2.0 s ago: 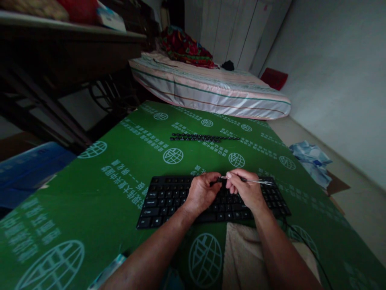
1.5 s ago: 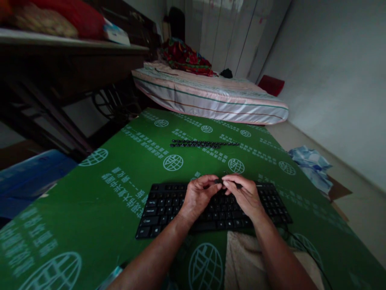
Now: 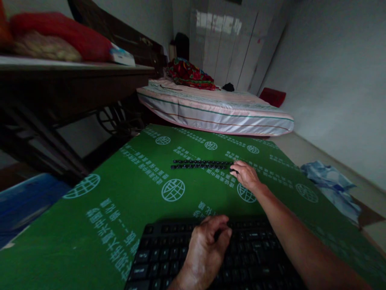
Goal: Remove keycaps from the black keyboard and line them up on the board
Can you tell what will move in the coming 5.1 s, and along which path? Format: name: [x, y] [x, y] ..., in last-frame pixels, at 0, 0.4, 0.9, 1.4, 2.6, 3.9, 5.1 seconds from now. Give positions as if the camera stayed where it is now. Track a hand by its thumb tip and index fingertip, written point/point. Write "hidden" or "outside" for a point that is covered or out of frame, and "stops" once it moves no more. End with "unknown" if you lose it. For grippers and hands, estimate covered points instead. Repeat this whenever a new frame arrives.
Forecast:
wire keycap puller with black handle: [236, 172] [235, 171] [236, 172] [239, 171] [234, 172] [287, 214] [255, 224]
right hand: [232, 172]/[229, 171] [231, 171]/[228, 170] [231, 172]/[229, 170] [239, 171]/[231, 162] [235, 173]/[229, 169] [266, 210]/[261, 213] [243, 229]/[247, 233]

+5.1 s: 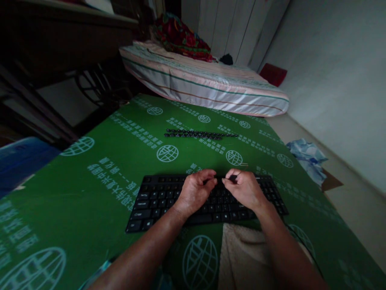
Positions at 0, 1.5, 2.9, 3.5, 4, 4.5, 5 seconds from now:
wire keycap puller with black handle: [234, 177] [234, 176] [247, 175] [248, 173] [235, 184] [236, 172] [231, 147]
black keycap: hidden [222, 180] [222, 175] [220, 175] [219, 171] [222, 166] [225, 146]
left hand: [216, 181]/[218, 176] [219, 185]/[227, 182] [220, 179]/[221, 174] [221, 177]/[221, 175] [221, 176]/[217, 167] [218, 174]/[214, 165] [218, 178]/[219, 171]
right hand: [224, 180]/[226, 184] [229, 178]/[228, 177] [238, 170]/[226, 173] [241, 167]/[231, 162] [223, 182]/[218, 173] [225, 166]/[219, 162] [226, 148]/[223, 145]

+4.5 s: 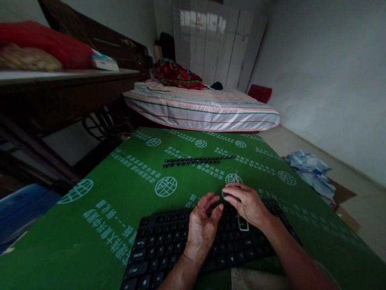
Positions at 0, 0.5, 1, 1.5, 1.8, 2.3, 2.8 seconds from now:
wire keycap puller with black handle: [239, 201] [232, 170] [231, 167] [231, 169] [230, 169] [229, 166] [228, 165]
black keycap: [224, 195] [225, 169] [225, 166] [226, 167] [225, 167] [223, 164] [222, 163]
left hand: [221, 206]/[215, 196] [221, 211]/[221, 201] [221, 212]/[222, 202] [221, 213]/[223, 204] [221, 213]/[224, 204] [222, 214]/[225, 207] [222, 214]/[226, 208]
right hand: [227, 196]/[220, 191] [227, 171]/[224, 169] [226, 169]/[224, 163] [228, 170]/[224, 168] [230, 170]/[224, 168] [227, 168]/[222, 165] [225, 166]/[220, 163]

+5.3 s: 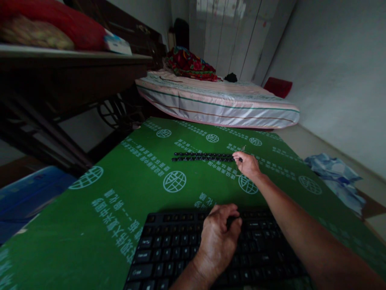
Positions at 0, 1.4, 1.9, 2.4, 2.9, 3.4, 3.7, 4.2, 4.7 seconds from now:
wire keycap puller with black handle: hidden hidden [241, 158] [245, 157] [283, 186] [290, 210] [280, 212] [266, 215] [277, 218]

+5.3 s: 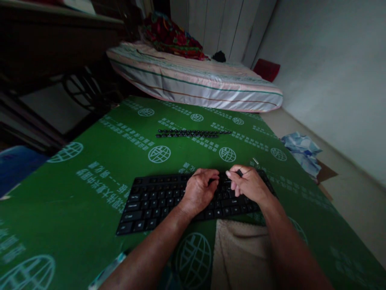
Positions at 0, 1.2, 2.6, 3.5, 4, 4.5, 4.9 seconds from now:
wire keycap puller with black handle: [239, 172] [240, 180] [242, 176] [245, 179] [246, 178] [245, 178] [253, 174]
left hand: [215, 182]/[220, 176] [216, 185]/[224, 177] [225, 185]/[226, 185] [227, 184]/[227, 184] [224, 185]/[226, 180] [221, 182]/[224, 179] [218, 177]/[223, 180]
right hand: [226, 173]/[229, 180] [229, 178]/[230, 184] [231, 174]/[233, 187] [234, 175]/[234, 184] [234, 174]/[232, 182] [233, 175]/[233, 182] [242, 170]/[238, 173]

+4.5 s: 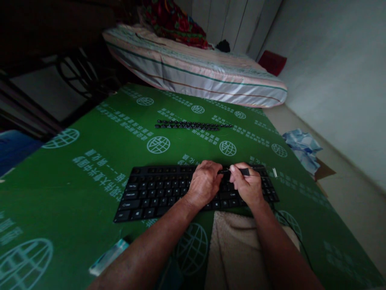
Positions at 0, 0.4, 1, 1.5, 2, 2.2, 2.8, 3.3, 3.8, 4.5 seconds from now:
wire keycap puller with black handle: [244, 172] [253, 169] [244, 172] [232, 176] [231, 164] [233, 140] [227, 129] [226, 128] [226, 128] [252, 125]
black keycap: [221, 172] [220, 169] [219, 167] [219, 168] [218, 164] [225, 140] [221, 130] [221, 129] [221, 130] [225, 128]
left hand: [220, 175]/[223, 172] [217, 170]/[222, 174] [217, 167]/[220, 167] [216, 168]/[218, 164] [215, 167]/[215, 160] [214, 167]/[214, 160] [212, 170]/[216, 166] stops
right hand: [233, 169]/[232, 175] [242, 164]/[238, 167] [237, 169]/[231, 162] [225, 175]/[219, 171] [224, 167]/[221, 164] [226, 145]/[227, 142] [221, 135]/[221, 131] [220, 134]/[220, 130] [220, 134]/[220, 130] [245, 119]/[240, 130]

